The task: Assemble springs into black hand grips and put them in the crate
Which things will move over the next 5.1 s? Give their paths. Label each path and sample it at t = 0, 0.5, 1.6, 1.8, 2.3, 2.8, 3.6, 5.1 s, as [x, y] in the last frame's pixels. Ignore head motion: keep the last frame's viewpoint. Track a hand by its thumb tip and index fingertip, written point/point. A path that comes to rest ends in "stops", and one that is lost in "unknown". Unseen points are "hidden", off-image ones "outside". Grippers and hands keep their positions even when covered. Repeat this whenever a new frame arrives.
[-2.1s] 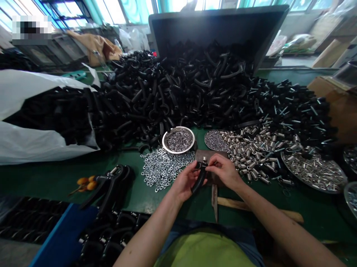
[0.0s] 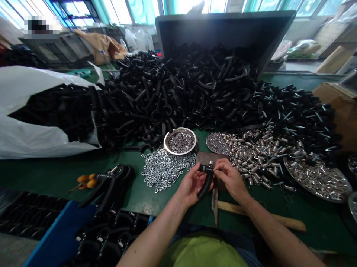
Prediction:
wooden-handled hammer: [243, 211] [243, 211] [236, 180] [232, 179] [244, 220] [247, 217] stops
black grip handle with spring and knob: [208, 179] [205, 171] [205, 176] [206, 175] [201, 166] [218, 179] [212, 197] [211, 209]
black hooked grip handle: hidden hidden hidden hidden hidden [148, 145] hidden [197, 192]
left hand: [199, 164]/[209, 171] [213, 180]/[211, 164] [211, 186]/[206, 169] [210, 186]/[206, 169] [211, 177]/[198, 163] [148, 149]/[153, 144] unknown
right hand: [215, 170]/[214, 173] [213, 170]/[208, 170] [231, 177]/[224, 174] [232, 178]/[227, 174] [229, 213]/[225, 197] [217, 174]/[216, 168] [214, 184]/[208, 184] [216, 201]/[211, 197]

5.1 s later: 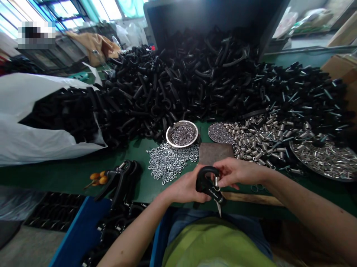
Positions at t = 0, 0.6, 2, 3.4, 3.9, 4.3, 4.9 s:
wooden-handled hammer: [251, 199] [251, 199] [251, 199] [251, 199] [251, 196] [257, 166] [249, 168]
black grip handle with spring and knob: [216, 195] [211, 176] [218, 170] stops
black hooked grip handle: [202, 180] [195, 168] [204, 167] [202, 156] [205, 158] stops
left hand: [208, 199]/[211, 175] [212, 182]/[197, 151] [183, 137]/[183, 137] [212, 155]/[211, 156] [214, 155]/[212, 156] [215, 158]/[214, 159] [211, 163]/[209, 155]
right hand: [220, 186]/[215, 183] [212, 163]/[209, 166] [184, 136]/[185, 131] [212, 148]/[210, 146] [245, 200]/[243, 199] [247, 170]/[237, 159] [239, 166]/[232, 157]

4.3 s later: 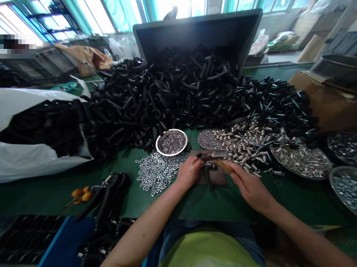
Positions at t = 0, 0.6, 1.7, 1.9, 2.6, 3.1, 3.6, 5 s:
wooden-handled hammer: [231, 171] [230, 173] [252, 206] [254, 211] [248, 207] stops
black grip handle with spring and knob: [208, 175] [206, 175] [205, 170] [193, 165] [198, 174] [198, 174] [198, 175] [196, 179]
black hooked grip handle: [195, 165] [195, 166] [192, 162] [202, 163] [212, 177] stops
left hand: [203, 165]/[203, 166] [200, 171]/[198, 162] [197, 167]/[200, 161] [201, 170]/[201, 164] [203, 146]/[203, 145] [206, 140]/[206, 140] [207, 167]/[207, 166] [208, 169]/[207, 168]
right hand: [231, 175]/[222, 165] [224, 172]/[218, 163] [241, 203]/[232, 189] [245, 213]/[237, 201] [216, 143]/[216, 145] [215, 140]/[213, 140] [214, 154]/[212, 153] [242, 206]/[239, 201]

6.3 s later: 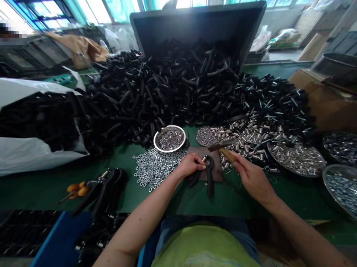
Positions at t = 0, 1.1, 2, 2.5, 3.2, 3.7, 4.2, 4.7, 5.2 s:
wooden-handled hammer: [240, 166] [239, 179] [236, 186] [237, 174] [233, 199] stops
black grip handle with spring and knob: [195, 176] [193, 178] [196, 171] [195, 171] [81, 194] hidden hidden hidden hidden
black hooked grip handle: [210, 175] [209, 176] [210, 176] [209, 176] [97, 189] hidden hidden hidden hidden
black slotted grip handle: hidden hidden hidden hidden hidden [191, 118] [191, 116] [162, 158] [167, 173]
left hand: [205, 168]/[204, 165] [205, 166]/[204, 165] [198, 177]/[197, 176] [198, 177]/[195, 175] [87, 186]/[87, 187] [195, 122]/[198, 122] [195, 120]/[195, 115] [161, 156]/[162, 151] [173, 172]/[172, 172]
right hand: [234, 163]/[228, 153] [235, 176]/[228, 166] [229, 180]/[220, 168] [230, 171]/[224, 158] [223, 205]/[218, 194] [230, 183]/[217, 176] [235, 177]/[226, 173] [259, 166]/[257, 167] [253, 165]/[256, 163]

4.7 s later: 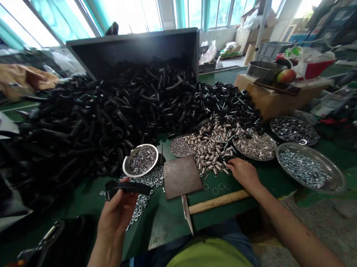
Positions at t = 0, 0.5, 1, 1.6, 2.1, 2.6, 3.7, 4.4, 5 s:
black slotted grip handle: [127, 188] [141, 200] [153, 191] [154, 218] [176, 232] [155, 212] [184, 213] [184, 211] [180, 211]
steel coil spring: hidden [224, 163] [197, 183] [188, 192] [189, 195] [186, 201] [193, 197] [186, 186] [191, 190]
small metal eye nut: hidden hidden hidden [174, 224] [176, 215] [179, 205] [188, 204] hidden hidden
left hand: [125, 186]/[127, 179] [147, 197]/[147, 197] [147, 196]/[150, 192] [161, 210]/[164, 208] [174, 233]/[180, 225] [176, 206]/[174, 203] [194, 216]/[194, 209] [179, 191]/[190, 202] [182, 194]/[191, 204]
right hand: [229, 163]/[229, 164] [222, 165]/[226, 162] [197, 186]/[197, 181] [186, 196]/[186, 193] [186, 198]/[187, 194] [180, 207]/[181, 205] [196, 196]/[192, 191] [190, 196]/[189, 197] [197, 178]/[193, 181]

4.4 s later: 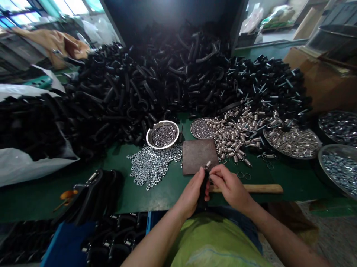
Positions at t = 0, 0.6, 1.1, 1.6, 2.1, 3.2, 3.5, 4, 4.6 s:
black slotted grip handle: [204, 187] [200, 186] [191, 180] [196, 181] [188, 180] [186, 166] [190, 165] stops
steel coil spring: [209, 165] [212, 171] [192, 159] [188, 160] [181, 159] [189, 151] hidden hidden hidden
adjustment screw with black knob: hidden hidden [243, 148] [210, 165] [193, 166] stops
left hand: [202, 169]/[210, 181] [203, 172]/[210, 183] [187, 161]/[197, 170] [191, 162]/[194, 169] [186, 163]/[188, 168] [197, 171]/[183, 158] [196, 172]/[190, 157] stops
right hand: [212, 176]/[211, 177] [221, 161]/[215, 163] [249, 150]/[242, 149] [215, 167]/[211, 160] [197, 169]/[193, 161] [193, 158]/[192, 163] [179, 140]/[180, 142] [165, 131]/[165, 132] [192, 153]/[187, 153]

